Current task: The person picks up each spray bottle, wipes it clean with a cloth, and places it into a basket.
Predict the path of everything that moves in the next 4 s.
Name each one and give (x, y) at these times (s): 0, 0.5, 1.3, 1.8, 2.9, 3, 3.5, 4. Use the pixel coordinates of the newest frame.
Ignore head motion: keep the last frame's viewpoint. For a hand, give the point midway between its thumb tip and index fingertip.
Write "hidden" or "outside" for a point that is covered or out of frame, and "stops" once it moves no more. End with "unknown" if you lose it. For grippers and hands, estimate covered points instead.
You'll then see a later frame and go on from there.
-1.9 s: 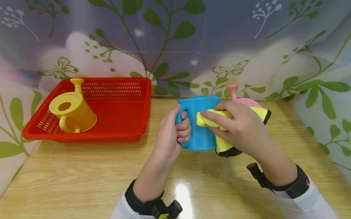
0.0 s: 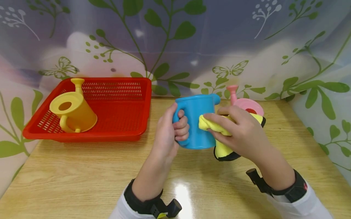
yellow cloth with black trim: (227, 133) (230, 141) (234, 149) (231, 142) (227, 121) (228, 121) (229, 120) (227, 128)
right hand: (206, 122) (206, 137) (210, 149) (210, 140) (216, 104) (217, 102) (219, 100) (216, 111)

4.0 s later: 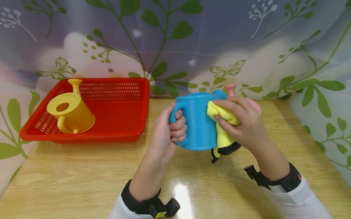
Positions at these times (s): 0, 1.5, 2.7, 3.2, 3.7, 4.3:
yellow cloth with black trim: (225, 127) (230, 149) (226, 128) (227, 120) (226, 118) (226, 123)
right hand: (214, 110) (214, 147) (217, 113) (218, 100) (218, 93) (217, 100)

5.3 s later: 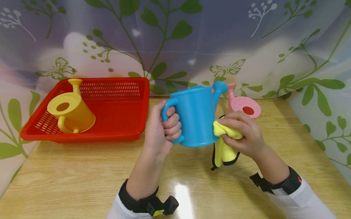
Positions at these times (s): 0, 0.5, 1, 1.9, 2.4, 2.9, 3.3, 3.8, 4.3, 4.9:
blue watering can: (195, 117) (196, 116) (195, 116) (200, 119) (204, 120) (202, 119) (197, 116) (193, 113) (192, 112) (196, 114)
yellow cloth with black trim: (226, 141) (227, 148) (225, 147) (229, 129) (232, 119) (231, 119) (227, 125) (223, 138) (224, 146) (226, 140)
left hand: (167, 109) (167, 109) (165, 109) (171, 111) (174, 113) (172, 112) (166, 111) (161, 109) (160, 109) (163, 109)
right hand: (219, 127) (221, 136) (221, 132) (222, 108) (225, 93) (222, 92) (218, 100) (216, 111) (217, 122) (220, 118)

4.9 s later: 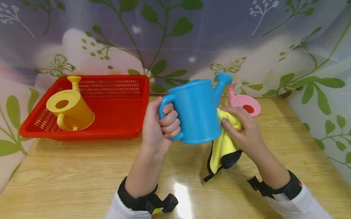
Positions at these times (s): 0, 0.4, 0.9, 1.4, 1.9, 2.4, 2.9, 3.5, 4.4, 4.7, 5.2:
blue watering can: (196, 112) (199, 114) (201, 117) (203, 117) (202, 116) (200, 115) (193, 108) (185, 103) (187, 106) stops
yellow cloth with black trim: (226, 138) (227, 133) (231, 123) (234, 115) (241, 106) (232, 115) (225, 132) (228, 136) (240, 134) stops
left hand: (163, 107) (168, 109) (171, 111) (173, 111) unknown
right hand: (220, 116) (220, 108) (223, 98) (228, 92) (236, 85) (226, 93) (216, 106) (220, 113) (236, 110) (238, 110) (239, 109)

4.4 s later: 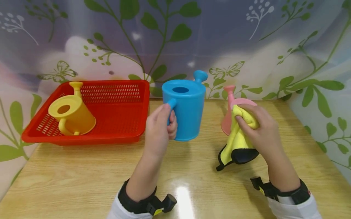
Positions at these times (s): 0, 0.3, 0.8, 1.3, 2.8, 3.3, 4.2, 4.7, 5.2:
blue watering can: (185, 109) (187, 110) (187, 112) (188, 111) (199, 124) (198, 127) (196, 129) (196, 133) (199, 134)
yellow cloth with black trim: (240, 137) (241, 136) (241, 136) (242, 136) (246, 144) (250, 151) (256, 136) (235, 125) (221, 116)
left hand: (171, 114) (177, 117) (186, 123) (195, 130) (206, 146) (206, 147) (205, 148) (208, 149) (210, 150)
right hand: (235, 113) (237, 112) (238, 112) (240, 112) (234, 123) (224, 135) (217, 137) (197, 129) (185, 123)

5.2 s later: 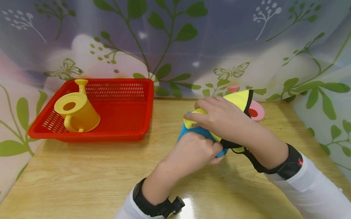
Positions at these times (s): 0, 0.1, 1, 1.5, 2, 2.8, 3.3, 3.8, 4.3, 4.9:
blue watering can: (203, 133) (204, 134) (205, 134) (203, 133) (205, 133) (214, 139) (218, 142) (216, 140) stops
yellow cloth with black trim: (227, 116) (227, 116) (253, 127) (262, 134) (262, 133) (230, 126) (227, 124) (234, 127) (257, 136) (269, 147)
left hand: (214, 150) (215, 151) (215, 151) (213, 150) (213, 151) (220, 158) stops
right hand: (190, 122) (191, 122) (218, 133) (226, 136) (226, 134) (201, 124) (194, 119) (205, 123) (226, 127) (240, 131)

